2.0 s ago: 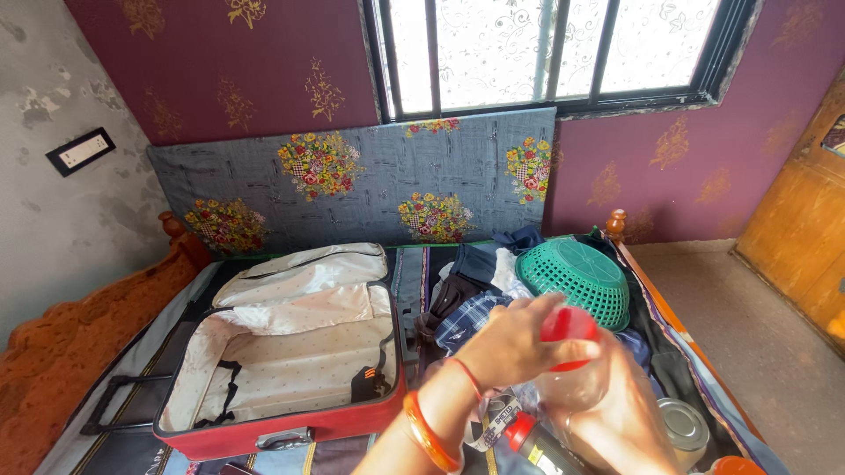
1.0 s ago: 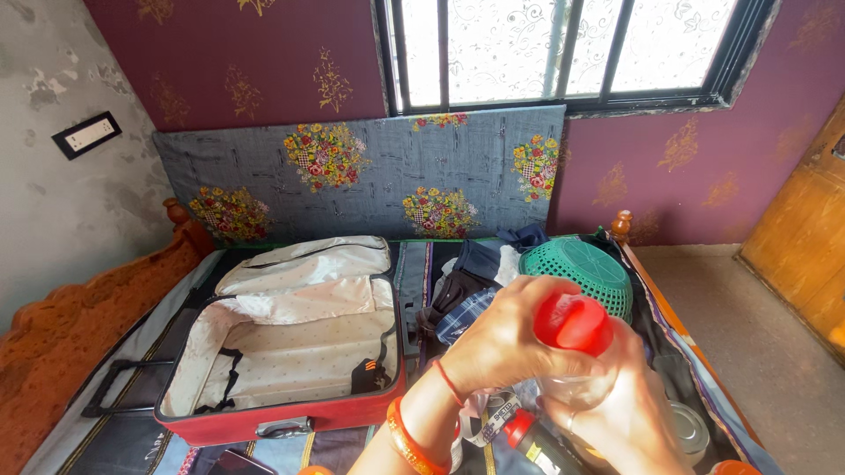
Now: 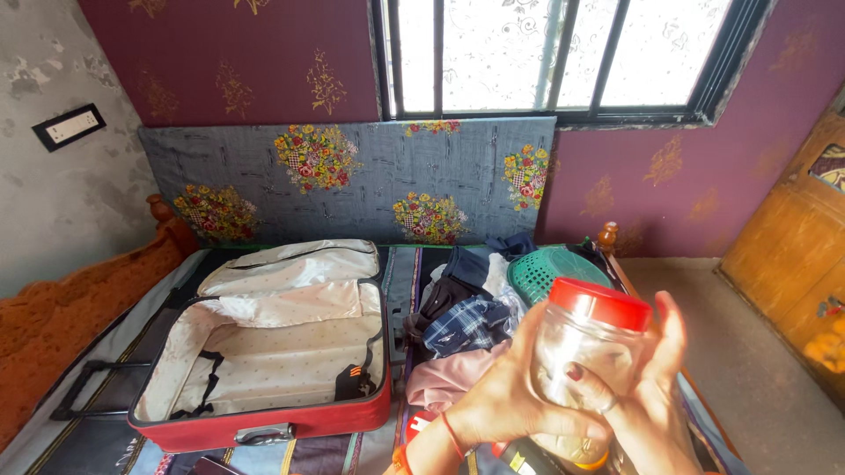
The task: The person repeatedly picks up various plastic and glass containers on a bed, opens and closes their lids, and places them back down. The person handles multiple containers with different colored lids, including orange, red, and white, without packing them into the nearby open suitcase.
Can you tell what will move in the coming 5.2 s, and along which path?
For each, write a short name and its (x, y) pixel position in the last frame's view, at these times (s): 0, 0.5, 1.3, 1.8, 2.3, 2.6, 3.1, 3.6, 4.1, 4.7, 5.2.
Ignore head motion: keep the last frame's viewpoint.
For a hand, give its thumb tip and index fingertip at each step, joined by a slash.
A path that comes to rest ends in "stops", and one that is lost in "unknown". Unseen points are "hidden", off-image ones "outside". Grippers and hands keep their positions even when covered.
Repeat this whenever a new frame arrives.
clear plastic jar with red lid: (588, 363) (588, 350) (613, 358) (615, 361) (604, 357) (595, 347) (568, 346) (557, 348) (575, 364) (578, 358) (577, 356)
left hand: (601, 438)/(564, 296) (598, 424)/(552, 296) (604, 451)/(568, 308) (598, 458)/(567, 317) (596, 448)/(553, 306) (597, 435)/(541, 301) (558, 378)/(509, 275) (550, 327)/(525, 276) (568, 343)/(555, 293) (540, 295)/(545, 268) (556, 280)/(555, 254)
right hand: (573, 375)/(651, 291) (601, 363)/(640, 313) (655, 353)/(641, 308) (659, 361)/(645, 305) (632, 355)/(633, 305) (606, 350)/(633, 291) (554, 393)/(592, 314) (551, 399)/(603, 322) (560, 409)/(612, 330) (578, 431)/(625, 326) (620, 377)/(615, 356)

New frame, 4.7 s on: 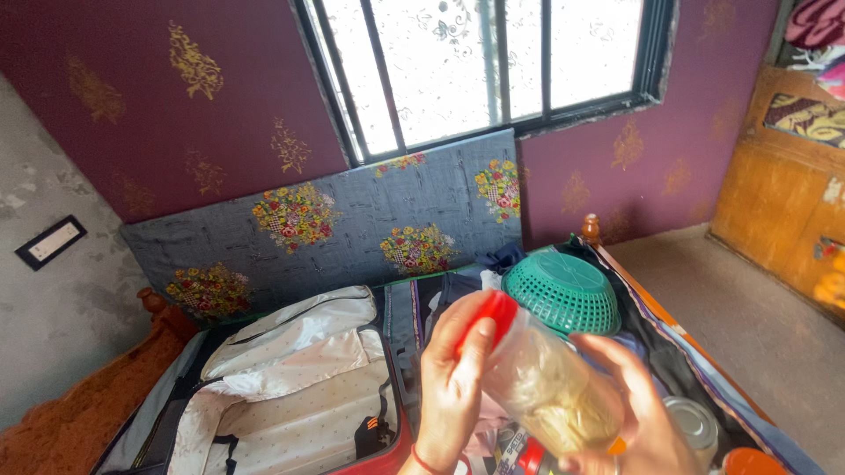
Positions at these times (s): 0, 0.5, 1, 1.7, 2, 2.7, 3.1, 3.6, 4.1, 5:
clear plastic jar with red lid: (544, 377) (559, 369) (558, 355) (570, 349) (551, 358) (552, 419) (519, 443) (502, 467) (496, 402) (503, 393)
left hand: (489, 326)/(492, 297) (496, 311)/(495, 283) (533, 366)/(504, 285) (563, 400)/(487, 286) (548, 396)/(472, 293) (578, 429)/(510, 335) (518, 429)/(480, 337) (465, 433)/(491, 366) (497, 399)/(437, 345) (516, 383)/(439, 320)
right hand: (562, 451)/(588, 332) (616, 375)/(607, 355) (595, 369)/(572, 350) (606, 344)/(572, 324) (612, 331)/(565, 310) (590, 379)/(540, 354) outside/(523, 384) outside/(516, 386) (484, 467)/(520, 361) (500, 467)/(520, 360)

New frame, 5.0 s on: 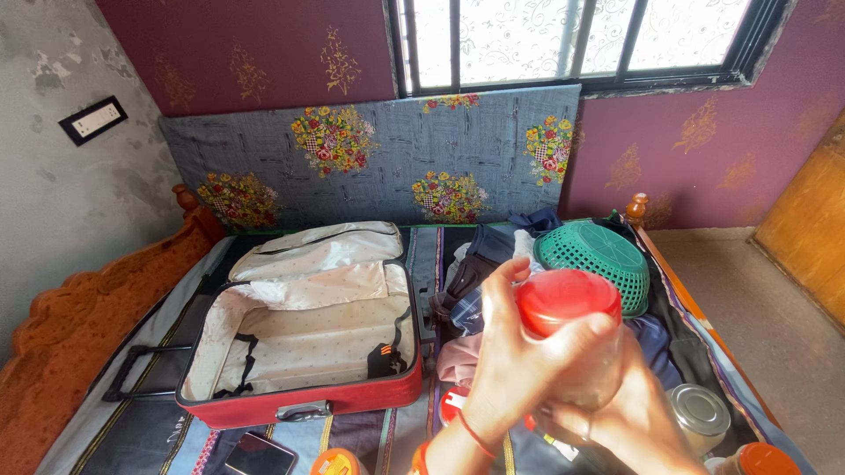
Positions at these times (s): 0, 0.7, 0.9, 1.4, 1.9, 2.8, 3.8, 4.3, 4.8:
clear plastic jar with red lid: (574, 340) (574, 358) (557, 352) (480, 406) (440, 439) (432, 459) (431, 464) (431, 464) hidden
round glass jar with steel lid: outside outside outside outside outside outside (481, 464) (631, 418) outside
left hand: (610, 330)/(519, 256) (605, 360)/(542, 279) (580, 360)/(519, 278) (489, 430)/(439, 360) (443, 454)/(404, 402) outside/(434, 454) (474, 464)/(468, 446) (555, 391)/(549, 382) outside
right hand: (553, 409)/(585, 313) (564, 423)/(578, 312) (545, 422)/(555, 316) (482, 457)/(483, 377) (445, 464)/(441, 403) outside/(468, 448) outside/(501, 429) (619, 454)/(689, 400) outside

